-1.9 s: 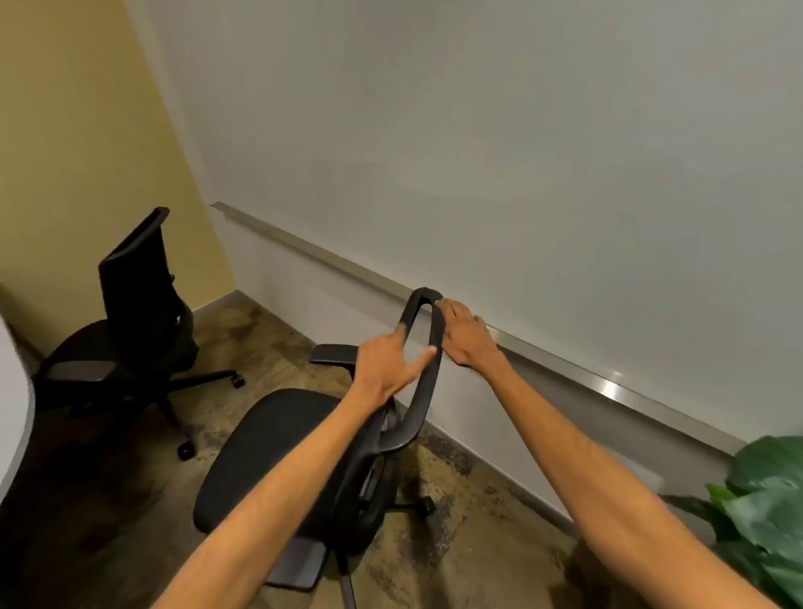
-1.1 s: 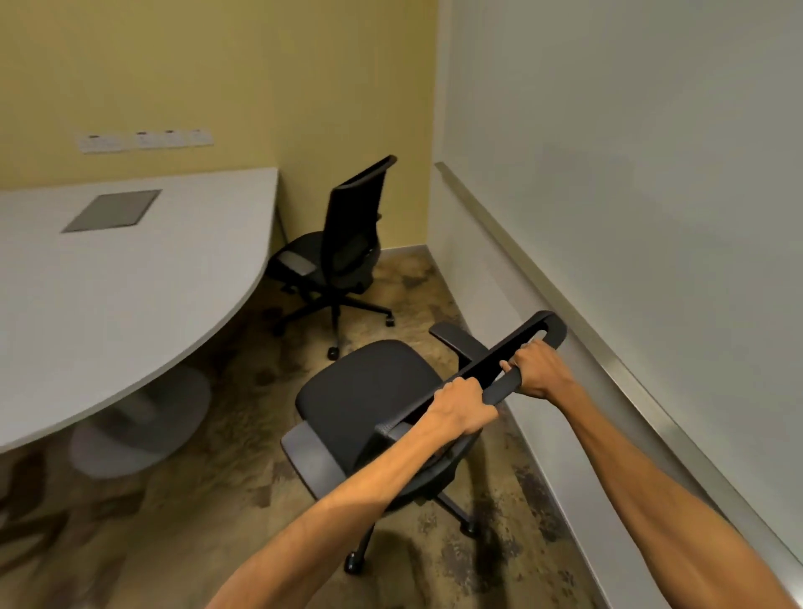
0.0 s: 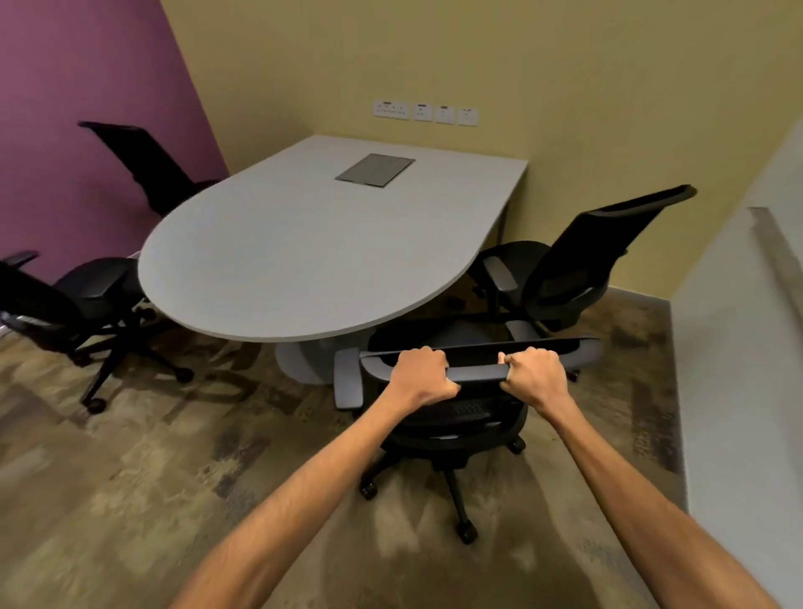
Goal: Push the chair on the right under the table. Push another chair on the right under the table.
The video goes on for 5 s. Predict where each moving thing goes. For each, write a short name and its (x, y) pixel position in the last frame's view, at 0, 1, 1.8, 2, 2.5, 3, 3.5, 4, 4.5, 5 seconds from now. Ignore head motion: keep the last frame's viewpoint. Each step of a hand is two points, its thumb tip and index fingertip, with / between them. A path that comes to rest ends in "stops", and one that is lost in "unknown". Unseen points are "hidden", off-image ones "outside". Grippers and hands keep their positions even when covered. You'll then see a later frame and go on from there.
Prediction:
black office chair: (454, 408) (422, 348) (408, 332) (403, 328) (399, 338) (441, 298) stops
black office chair: (565, 276) (565, 276) (565, 276) (565, 276) (565, 276) (565, 276) (565, 276) (565, 276) (576, 260) (578, 254)
left hand: (453, 382)/(432, 384) (401, 305)/(396, 306) (389, 286)/(382, 288) (380, 278)/(374, 279) (386, 283)/(378, 287) (497, 220)/(469, 208) (626, 191)/(594, 180) (669, 180)/(638, 170) (636, 217)/(627, 211) (628, 209)/(613, 216)
right hand: (507, 367)/(514, 377) (467, 281)/(475, 285) (451, 263)/(457, 266) (443, 253)/(449, 256) (440, 261)/(440, 261) (568, 201)/(575, 191) (698, 194)/(710, 174) (701, 189)/(704, 170) (664, 212)/(662, 209) (655, 201)/(654, 204)

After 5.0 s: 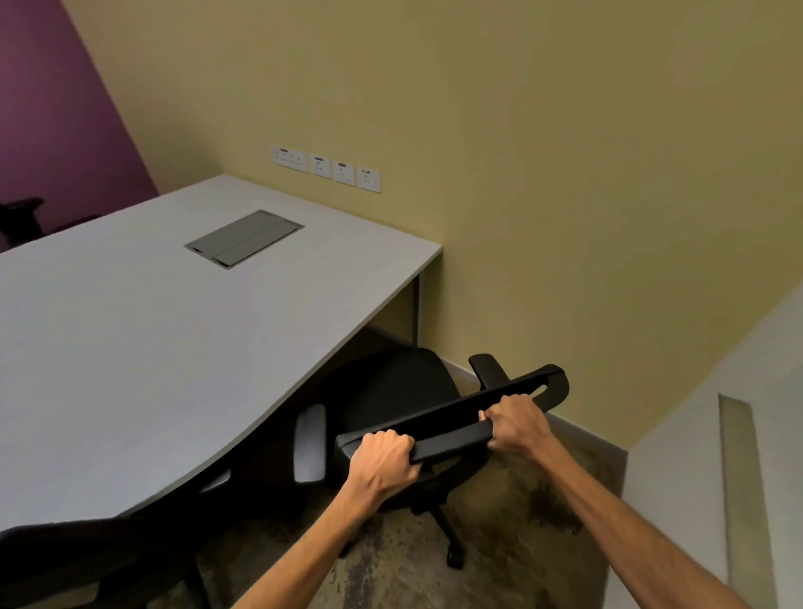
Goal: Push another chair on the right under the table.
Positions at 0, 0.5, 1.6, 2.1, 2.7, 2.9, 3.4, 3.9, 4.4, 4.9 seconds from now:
black office chair: (427, 433) (431, 414) (429, 333) (411, 299) (433, 274) (433, 274) (433, 274) hidden hidden hidden
left hand: (419, 452)/(400, 452) (430, 403)/(414, 406) (431, 301)/(420, 310) (402, 283)/(394, 292) (400, 262)/(366, 257) (369, 255)/(326, 249) (262, 360)/(182, 386) outside unknown
right hand: (490, 430)/(493, 428) (489, 379)/(489, 376) (460, 278)/(456, 279) (426, 260)/(432, 262) (412, 234)/(406, 226) (389, 226)/(382, 209) (288, 286)/(264, 265) (46, 511)/outside outside unknown

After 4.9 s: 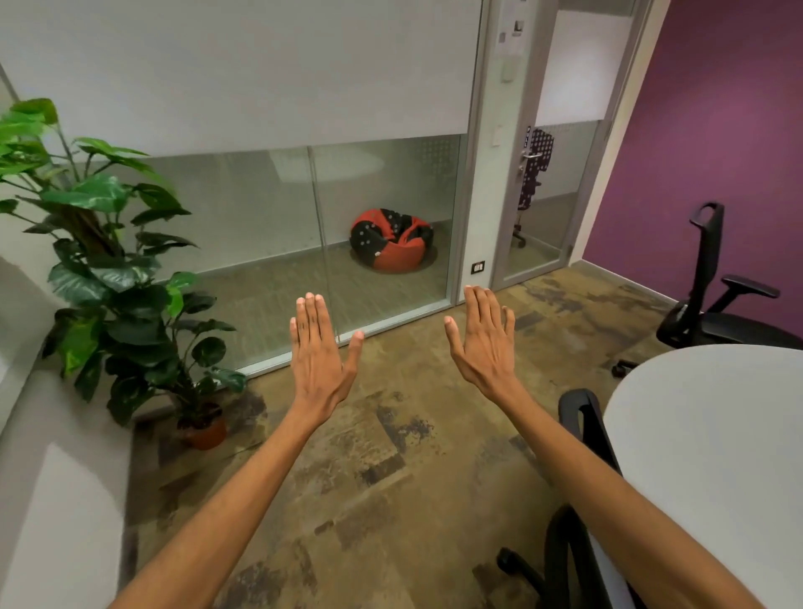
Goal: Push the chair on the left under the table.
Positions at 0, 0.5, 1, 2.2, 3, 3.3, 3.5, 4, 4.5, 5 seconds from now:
left hand: (356, 332)/(316, 299) (369, 242)/(347, 220) (430, 213)/(415, 195) (536, 170)/(533, 160) (637, 170)/(643, 161) (668, 174)/(684, 165) (675, 184)/(696, 176) (700, 211)/(700, 208) (714, 213)/(716, 215) (732, 209)/(736, 215)
right hand: (452, 318)/(472, 289) (434, 241)/(452, 225) (476, 210)/(491, 202) (581, 168)/(598, 165) (678, 170)/(698, 167) (692, 176)/(710, 175) (690, 186)/(707, 185) (692, 219)/(691, 222) (697, 217)/(696, 217) (706, 214)/(706, 219)

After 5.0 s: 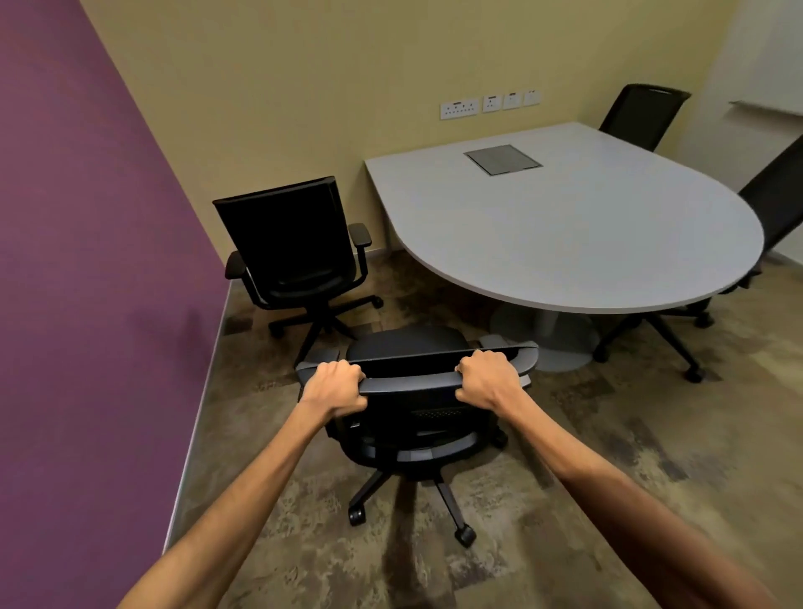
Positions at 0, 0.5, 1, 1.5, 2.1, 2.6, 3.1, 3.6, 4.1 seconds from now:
black office chair: (414, 412) (418, 383) (406, 350) (409, 326) (417, 314) (416, 314) (435, 298) (443, 299) (429, 282)
left hand: (357, 398)/(354, 394) (331, 345)/(324, 347) (329, 280)/(331, 279) (338, 243)/(335, 245) (358, 225)/(357, 231) (362, 227)/(361, 232) (384, 207)/(377, 215) (383, 210)/(380, 205) (304, 181)/(297, 168)
right hand: (465, 389)/(471, 383) (415, 349)/(424, 344) (379, 293)/(390, 295) (367, 265)/(377, 268) (379, 243)/(388, 247) (378, 244)/(385, 250) (403, 226)/(409, 231) (408, 228)/(412, 232) (322, 175)/(336, 166)

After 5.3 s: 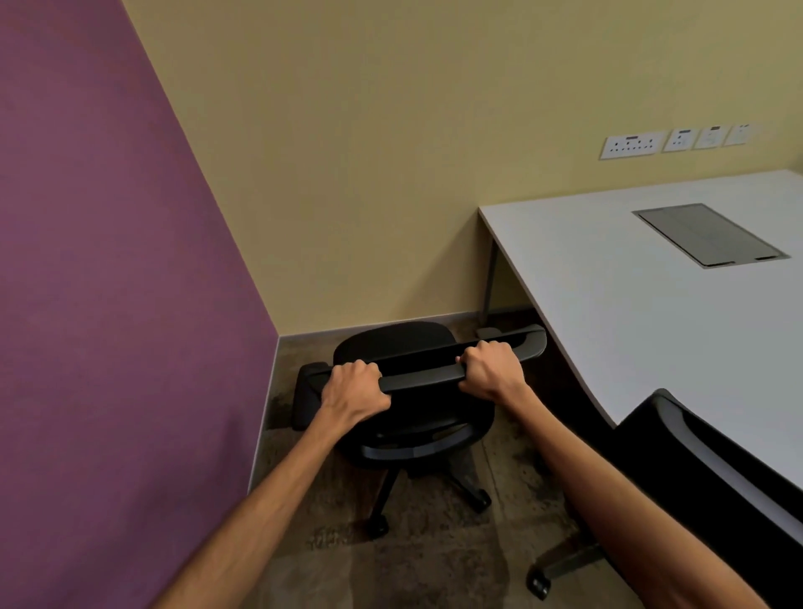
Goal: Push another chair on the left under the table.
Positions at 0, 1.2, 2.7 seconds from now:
black office chair: (412, 402) (423, 336) (469, 277)
left hand: (379, 393)/(367, 393) (364, 269)/(353, 274) (441, 194)/(438, 195)
right hand: (460, 371)/(469, 371) (405, 289)/(417, 293) (448, 205)/(447, 208)

